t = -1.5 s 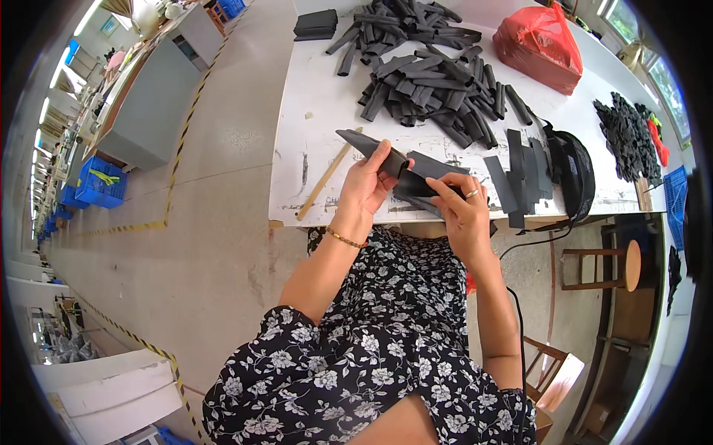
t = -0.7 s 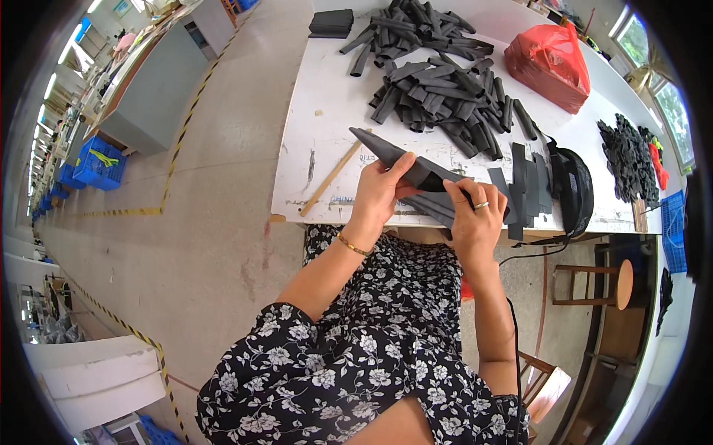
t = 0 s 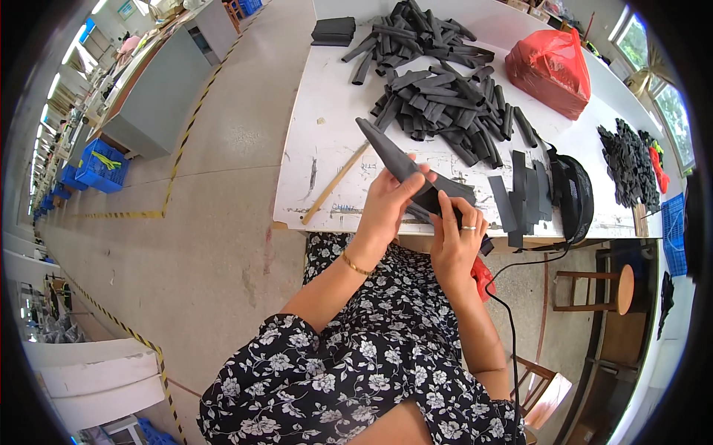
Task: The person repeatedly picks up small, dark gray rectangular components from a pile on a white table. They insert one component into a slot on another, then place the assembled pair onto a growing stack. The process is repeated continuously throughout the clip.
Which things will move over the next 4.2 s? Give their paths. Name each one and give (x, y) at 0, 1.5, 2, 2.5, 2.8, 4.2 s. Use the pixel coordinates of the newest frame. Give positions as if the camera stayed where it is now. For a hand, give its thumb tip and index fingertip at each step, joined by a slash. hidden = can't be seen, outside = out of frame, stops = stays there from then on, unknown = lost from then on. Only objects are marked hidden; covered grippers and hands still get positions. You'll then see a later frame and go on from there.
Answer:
dark gray fabric sleeve: (392, 157) (381, 174) (378, 179) (394, 189) (399, 192) (402, 197)
glossy black insert strip: (436, 205) (416, 205) (415, 210) (428, 223) (432, 226) hidden
left hand: (417, 171)/(418, 161) (402, 174)/(416, 174) (401, 179)/(418, 185) (389, 155)/(396, 165) (399, 159)/(408, 173) (392, 155)/(403, 158)
right hand: (438, 215)/(443, 191) (415, 219)/(419, 209) (414, 221)/(419, 213) (431, 235)/(434, 231) (435, 237)/(438, 233) (430, 234)/(433, 232)

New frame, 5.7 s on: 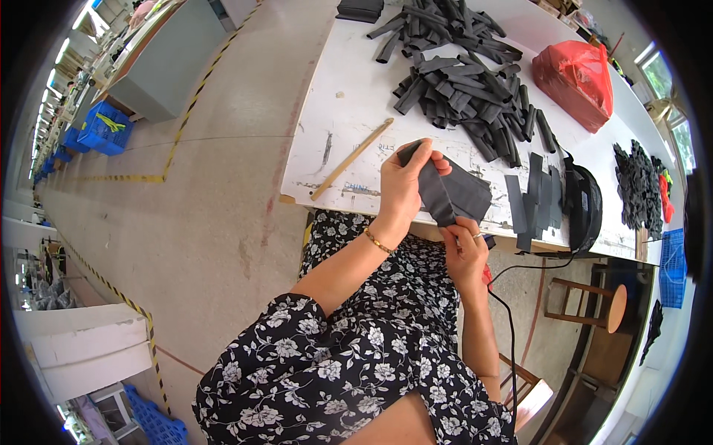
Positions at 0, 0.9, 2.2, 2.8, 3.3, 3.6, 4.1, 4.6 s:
dark gray fabric sleeve: (430, 184) (424, 181) (374, 135) (420, 160) (423, 165) (406, 188) (444, 188) (460, 180)
left hand: (427, 144)/(432, 144) (412, 145)/(426, 145) (329, 103)/(341, 98) (408, 160)/(413, 156) (428, 193)/(425, 196) (416, 214)/(416, 221) (431, 208)/(434, 207) (435, 170)/(431, 156)
right hand: (446, 231)/(451, 229) (447, 220)/(453, 221) (466, 207)/(465, 202) (451, 205)/(443, 181) (455, 202)/(442, 199) (435, 217)/(431, 215) (474, 209)/(473, 208) (480, 200)/(492, 190)

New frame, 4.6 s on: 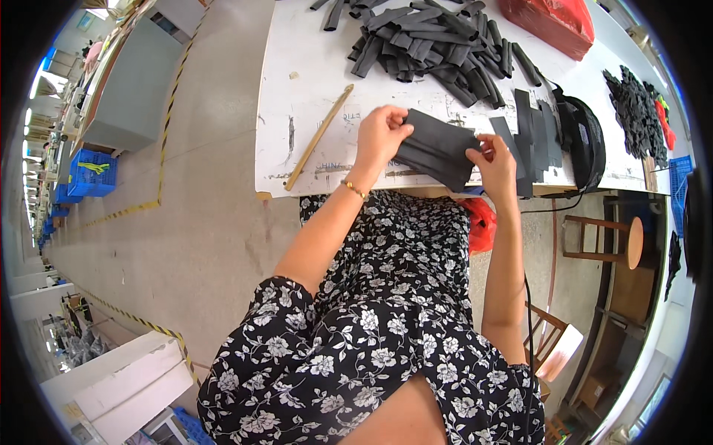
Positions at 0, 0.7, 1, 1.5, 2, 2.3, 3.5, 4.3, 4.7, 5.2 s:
dark gray fabric sleeve: hidden hidden hidden hidden hidden hidden (441, 63) (403, 82) (389, 90) (395, 97)
glossy black insert strip: (506, 142) (506, 142) (506, 142) (506, 142) (506, 142) (506, 142) (504, 157) (464, 133) (446, 141) (457, 131)
left hand: (411, 129)/(403, 114) (428, 202)/(434, 178) (427, 205)/(434, 180) (428, 183)/(436, 159) (418, 182)/(427, 152) (421, 178)/(432, 152) (463, 64)/(461, 69) (411, 88)/(411, 81) (390, 87)/(399, 82) (395, 90)/(403, 90)
right hand: (468, 151)/(479, 137) (423, 132)/(431, 108) (421, 137)/(428, 114) (450, 152)/(466, 119) (451, 191)/(467, 163) (451, 194)/(457, 169) (499, 163)/(501, 155) (460, 155)/(472, 119) (447, 163)/(451, 133) (457, 151)/(458, 128)

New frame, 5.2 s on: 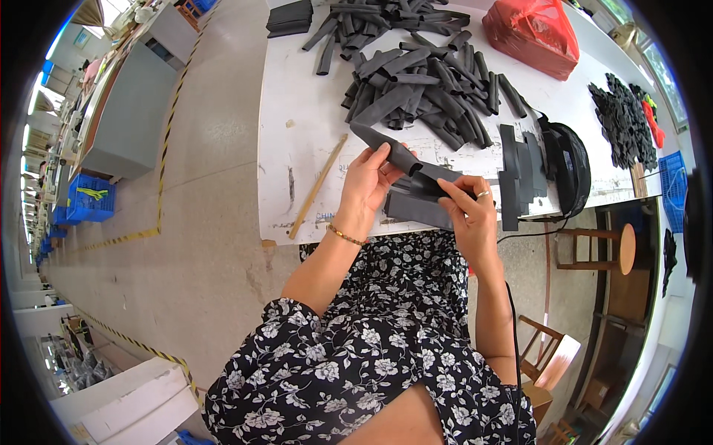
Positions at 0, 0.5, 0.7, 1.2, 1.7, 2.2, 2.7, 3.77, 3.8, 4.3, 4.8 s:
dark gray fabric sleeve: (387, 150) (383, 148) (383, 145) (387, 151) (368, 158) (353, 151) (348, 147) (382, 162) (381, 162) (394, 171) (398, 167)
glossy black insert strip: (443, 187) (451, 180) (449, 181) (452, 180) (423, 190) (409, 179) (404, 179) (424, 184) (423, 184) hidden hidden
left hand: (386, 144)/(394, 142) (395, 155)/(396, 143) (392, 150)/(389, 141) (411, 163)/(396, 142) (402, 153)/(412, 150) (377, 139)/(392, 144) (378, 140)/(394, 147) (409, 159)/(430, 165) (407, 158)/(428, 165) (361, 153)/(364, 149) (364, 154)/(369, 146)
right hand: (444, 203)/(444, 183) (449, 190)/(447, 173) (448, 191)/(447, 173) (451, 193)/(447, 172) (430, 210)/(437, 194) (417, 198)/(419, 189) (423, 206)/(425, 189) (428, 193)/(427, 190) (429, 194)/(428, 190) (437, 200)/(438, 195) (437, 196)/(442, 186)

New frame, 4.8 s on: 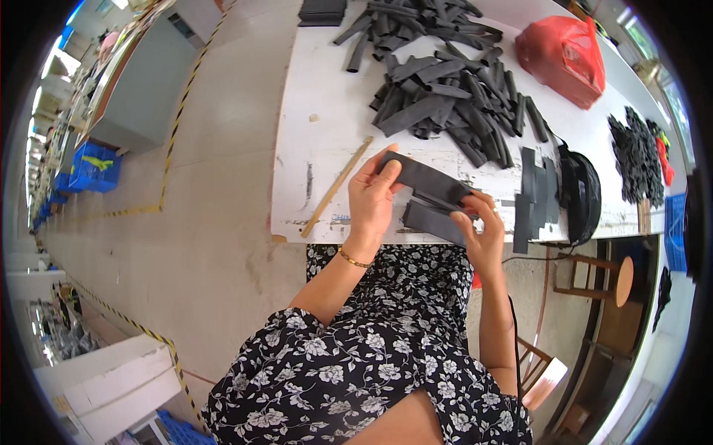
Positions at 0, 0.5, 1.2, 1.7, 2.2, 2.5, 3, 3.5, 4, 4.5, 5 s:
dark gray fabric sleeve: (424, 179) (416, 170) (411, 165) (338, 141) (402, 173) (398, 180) (396, 181) (353, 154) (376, 167) (368, 162) (401, 171)
left hand: (392, 161)/(397, 153) (380, 152)/(385, 144) (374, 150)/(378, 142) (302, 141)/(307, 136) (381, 150)/(382, 127) (384, 150)/(405, 149) (387, 152)/(404, 155) (328, 123)/(340, 123) (354, 134)/(368, 137) (345, 129)/(360, 132) (393, 162)/(405, 162)
right hand: (458, 212)/(464, 203) (469, 180)/(470, 170) (450, 191)/(458, 187) (516, 198)/(513, 198) (446, 191)/(436, 192) (440, 201)/(430, 205) (438, 202)/(429, 203) (463, 209)/(455, 206) (430, 190)/(427, 192) (419, 182)/(421, 180) (440, 204)/(441, 192)

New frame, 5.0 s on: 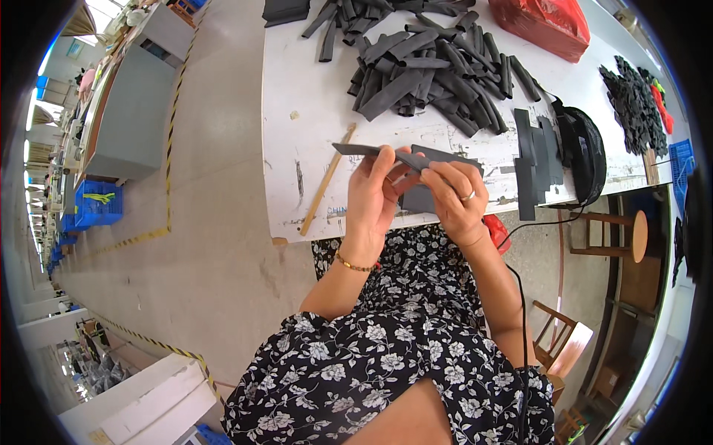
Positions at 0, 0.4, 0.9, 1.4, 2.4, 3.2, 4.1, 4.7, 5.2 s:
dark gray fabric sleeve: (387, 154) (383, 149) (385, 158) (383, 172) (398, 187) (357, 157) (372, 154) (386, 168) (387, 171)
left hand: (377, 146)/(390, 143) (394, 159)/(381, 126) (404, 159)/(404, 140) (408, 162)/(404, 144) (409, 169)/(413, 151) (363, 141)/(361, 129) (335, 132)/(361, 117) (373, 132)/(380, 130) (379, 136)/(379, 141)
right hand: (433, 182)/(430, 170) (461, 164)/(449, 159) (440, 157)/(434, 157) (425, 165)/(427, 165) (422, 164)/(422, 168) (418, 217)/(430, 188) (427, 160)/(427, 166) (401, 164)/(403, 160) (395, 163)/(397, 160)

